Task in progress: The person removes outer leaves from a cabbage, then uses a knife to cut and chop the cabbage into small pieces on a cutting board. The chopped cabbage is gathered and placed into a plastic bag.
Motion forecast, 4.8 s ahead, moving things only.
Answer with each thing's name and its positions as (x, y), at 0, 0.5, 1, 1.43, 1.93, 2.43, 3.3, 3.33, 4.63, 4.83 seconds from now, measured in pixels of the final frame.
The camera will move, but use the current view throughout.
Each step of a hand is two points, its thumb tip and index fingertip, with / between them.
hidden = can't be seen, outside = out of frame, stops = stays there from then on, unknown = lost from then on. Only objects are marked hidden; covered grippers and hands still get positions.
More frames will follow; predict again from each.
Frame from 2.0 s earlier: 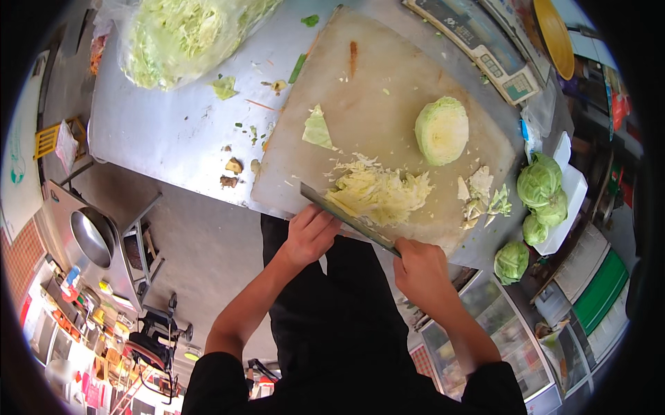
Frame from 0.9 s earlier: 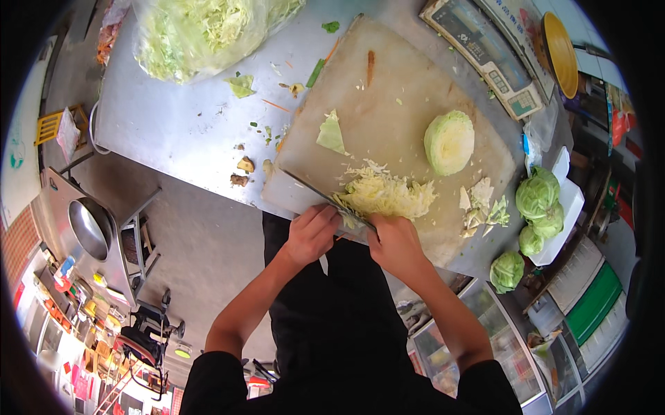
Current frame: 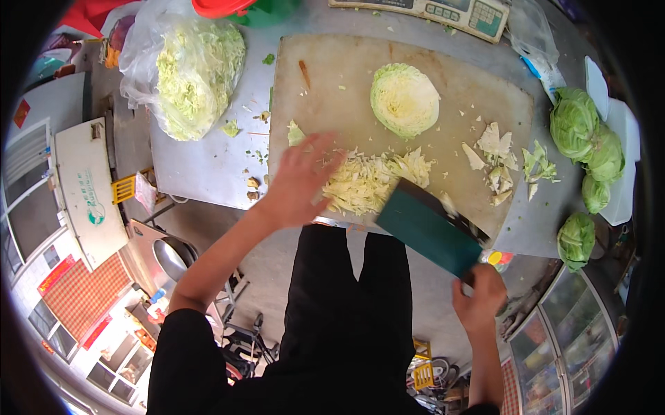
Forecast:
dark cleaver knife: (431, 228) (431, 247) (425, 236) (433, 229) (351, 223) (191, 137) (322, 195) (351, 211) (182, 86) (343, 145)
pile of shredded cabbage: (372, 179) (372, 179) (388, 173) (373, 183) (379, 182) (179, 82) (188, 50) stops
left hand: (325, 192)/(340, 149) (443, 195)/(469, 163) (383, 225)/(415, 173) (368, 211)/(403, 173) (363, 216)/(388, 174) (185, 103)/(152, 71) (185, 50)/(167, 36) (181, 56)/(164, 42) (170, 50)/(162, 43) (221, 70)/(203, 49)
right hand: (459, 279)/(470, 273) (445, 296)/(457, 289) (447, 281)/(456, 276) (416, 264)/(413, 270) (335, 226)/(331, 226) (189, 151)/(192, 160) (333, 246)/(327, 243) (359, 265)/(353, 261) (197, 116)/(208, 123) (345, 207)/(352, 210)

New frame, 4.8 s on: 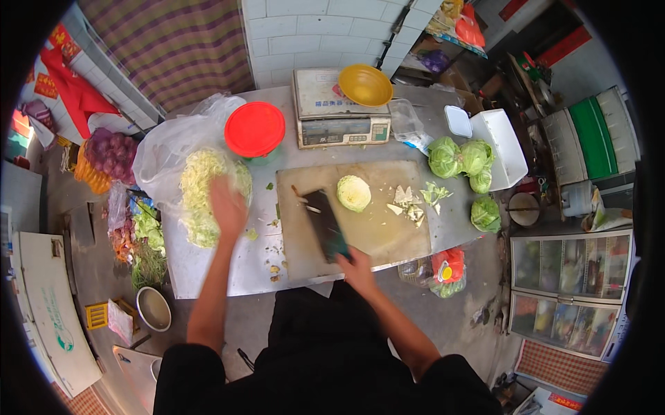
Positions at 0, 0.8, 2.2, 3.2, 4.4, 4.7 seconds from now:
dark cleaver knife: (325, 224) (365, 196) (356, 232) (355, 231) (349, 242) (339, 238)
pale cut cabbage chunk: (353, 193) (340, 184) (362, 220) (362, 221) (353, 226) (350, 229)
left hand: (238, 192)/(227, 176) (331, 190)/(318, 185) (346, 229)/(333, 217) (345, 231)/(332, 216) (334, 254)/(340, 239) (330, 250)/(335, 239)
right hand: (338, 256)/(341, 258) (384, 225)/(388, 222) (381, 260)/(382, 261) (380, 261)/(379, 262) (379, 266)/(379, 266) (368, 260)/(368, 259)

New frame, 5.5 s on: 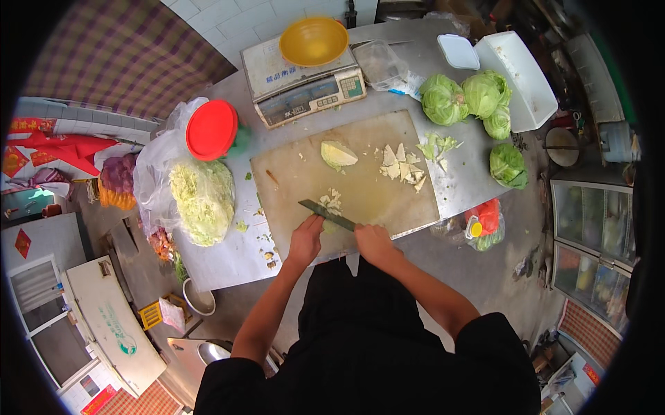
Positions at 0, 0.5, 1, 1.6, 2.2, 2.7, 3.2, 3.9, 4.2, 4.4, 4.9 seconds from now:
dark cleaver knife: (327, 215) (323, 216) (320, 218) (316, 215) (315, 218) (316, 224) (310, 224) (325, 229) (318, 228) (315, 229) (307, 226)
pale cut cabbage chunk: (325, 222) (325, 225) (324, 226) (322, 228) (322, 230) (322, 235) stops
left hand: (319, 229)/(324, 219) (318, 232)/(323, 222) (318, 233)/(322, 221) (314, 239)/(323, 224) (306, 244)/(319, 225) (304, 247)/(317, 230) (311, 247)/(318, 233) (319, 245)/(320, 236) stops
right hand: (365, 238)/(364, 235) (359, 239)/(359, 236) (359, 240)/(359, 236) (352, 236)/(352, 232) (352, 235)/(352, 233) (352, 236)/(352, 237) (352, 240)/(353, 237) (360, 238)/(360, 236) (355, 235)/(353, 233) (358, 237)/(358, 236) (347, 236)/(347, 235)

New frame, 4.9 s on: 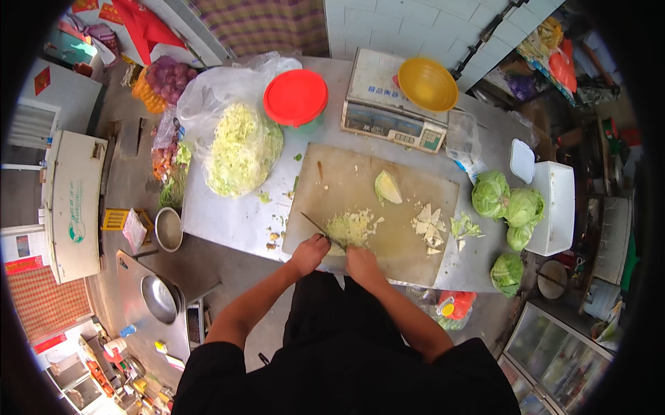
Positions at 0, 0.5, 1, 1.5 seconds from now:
dark cleaver knife: (323, 230) (331, 238) (344, 255) (332, 248)
right hand: (353, 258)/(353, 258) (358, 263)/(359, 262) (371, 280)/(375, 279) (358, 273)/(360, 272)

